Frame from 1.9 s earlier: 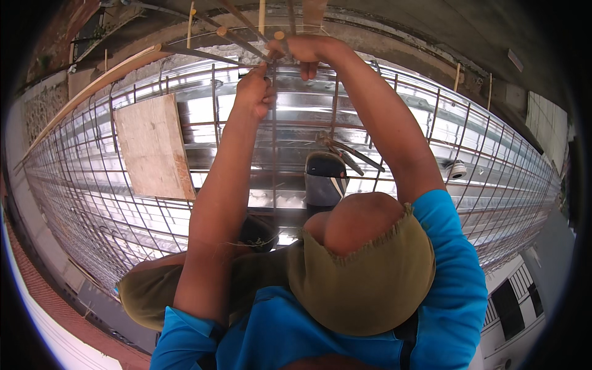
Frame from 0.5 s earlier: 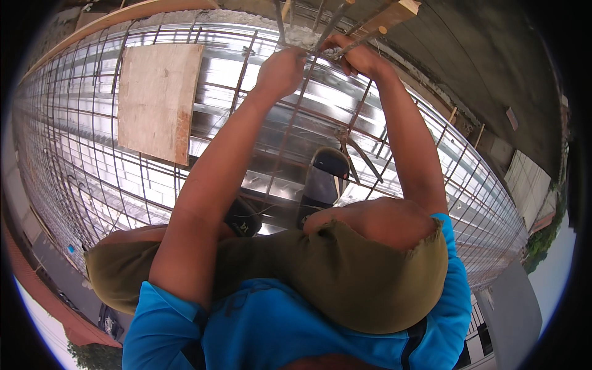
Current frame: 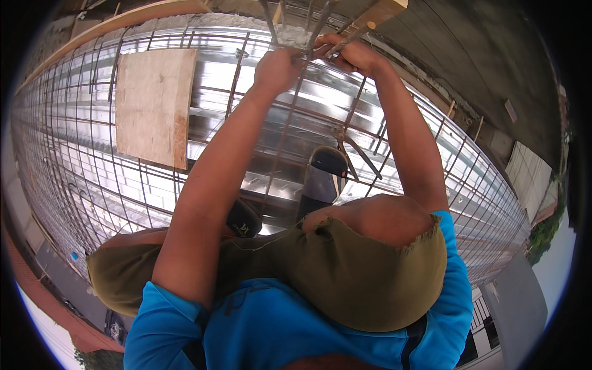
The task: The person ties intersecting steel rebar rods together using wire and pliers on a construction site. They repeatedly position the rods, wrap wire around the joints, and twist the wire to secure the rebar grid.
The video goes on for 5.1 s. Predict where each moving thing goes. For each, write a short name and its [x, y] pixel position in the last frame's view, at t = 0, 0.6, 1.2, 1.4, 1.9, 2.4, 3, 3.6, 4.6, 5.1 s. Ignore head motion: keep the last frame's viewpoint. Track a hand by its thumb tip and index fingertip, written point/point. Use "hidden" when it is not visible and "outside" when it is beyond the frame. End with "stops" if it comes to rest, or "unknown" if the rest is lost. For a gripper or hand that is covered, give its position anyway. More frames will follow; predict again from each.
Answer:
long dark steel pliers: [353, 152] [353, 152] hidden hidden hidden hidden hidden hidden [350, 153] [342, 150]
thin tie wire: [307, 56] [305, 52] [307, 53] [307, 53] [299, 58] [308, 68] [307, 62] [308, 63] [303, 58] [296, 53]
left hand: [303, 62]/[298, 55] [297, 52]/[293, 49] [293, 53]/[298, 43] [295, 52]/[301, 39] [297, 59]/[294, 61] [312, 83]/[315, 80] [311, 65]/[299, 52] [307, 53]/[297, 56] [301, 51]/[290, 65] [298, 52]/[284, 58]
right hand: [323, 37]/[316, 50] [324, 83]/[327, 67] [307, 74]/[315, 62] [308, 69]/[309, 63] [310, 60]/[309, 62] [306, 58]/[307, 62] [316, 62]/[317, 65] [308, 75]/[308, 72] [338, 150]/[343, 134] [335, 161]/[342, 158]

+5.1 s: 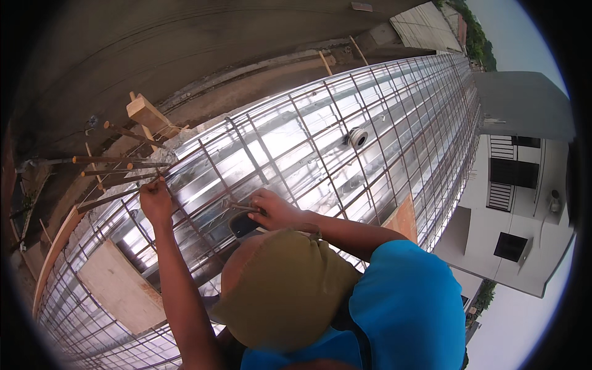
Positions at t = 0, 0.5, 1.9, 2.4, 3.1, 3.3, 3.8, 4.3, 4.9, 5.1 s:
long dark steel pliers: [246, 207] [220, 186] [175, 210] [164, 215] [175, 211] [171, 212] [165, 211] [177, 213] [166, 220] [169, 217]
left hand: [161, 176]/[159, 188] [162, 180]/[159, 189] [158, 205]/[158, 204] [181, 229]/[166, 234] [187, 236]/[187, 239] [185, 246]/[175, 246] [191, 239]/[183, 235] [199, 240]/[185, 235] [182, 246]/[171, 238] [189, 247]/[188, 244]
right hand: [252, 217]/[254, 210] [234, 204]/[227, 199] [174, 209]/[169, 207] [148, 209]/[157, 216] [166, 220]/[172, 219] [153, 210]/[162, 215] [155, 199]/[158, 214] [169, 227]/[178, 222] [153, 227]/[162, 228] [161, 223]/[162, 231]

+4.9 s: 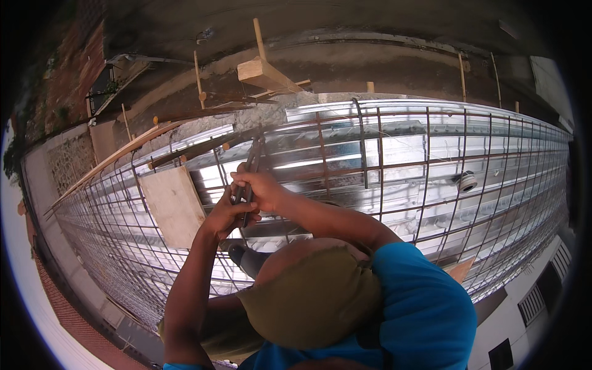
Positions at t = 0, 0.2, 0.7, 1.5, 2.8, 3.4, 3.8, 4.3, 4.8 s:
long dark steel pliers: [249, 173] [254, 172] [251, 181] [252, 174] [252, 171] [251, 163] [258, 164] [261, 160] [254, 170]
left hand: [254, 205]/[247, 189] [260, 209]/[260, 203] [260, 211]/[255, 212] [265, 203]/[257, 215] [263, 198]/[259, 211] [254, 190]/[252, 202] [264, 188]/[264, 198] [263, 195]/[253, 195] [262, 207]/[260, 204]
right hand: [232, 175]/[242, 179] [243, 177]/[241, 182] [308, 166]/[309, 154] [306, 169]/[309, 157] [309, 163]/[310, 154] [280, 174]/[285, 170] [272, 173]/[278, 175] [247, 155]/[248, 162] [248, 146]/[245, 159]

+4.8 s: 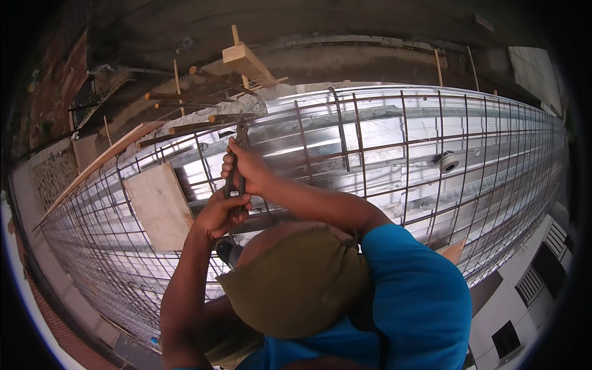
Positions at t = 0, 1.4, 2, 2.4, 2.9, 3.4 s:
long dark steel pliers: [238, 161] [220, 159] [221, 156] [219, 155] [223, 159] [241, 161]
left hand: [247, 196]/[245, 194] [215, 191]/[208, 179] [220, 188]/[208, 191] [207, 180]/[201, 182] [230, 191]/[228, 190] [258, 194]/[238, 179]
right hand: [231, 138]/[228, 151] [209, 139]/[211, 150] [201, 152]/[209, 161] [205, 142]/[208, 153] [218, 136]/[216, 150] [234, 144]/[230, 158]

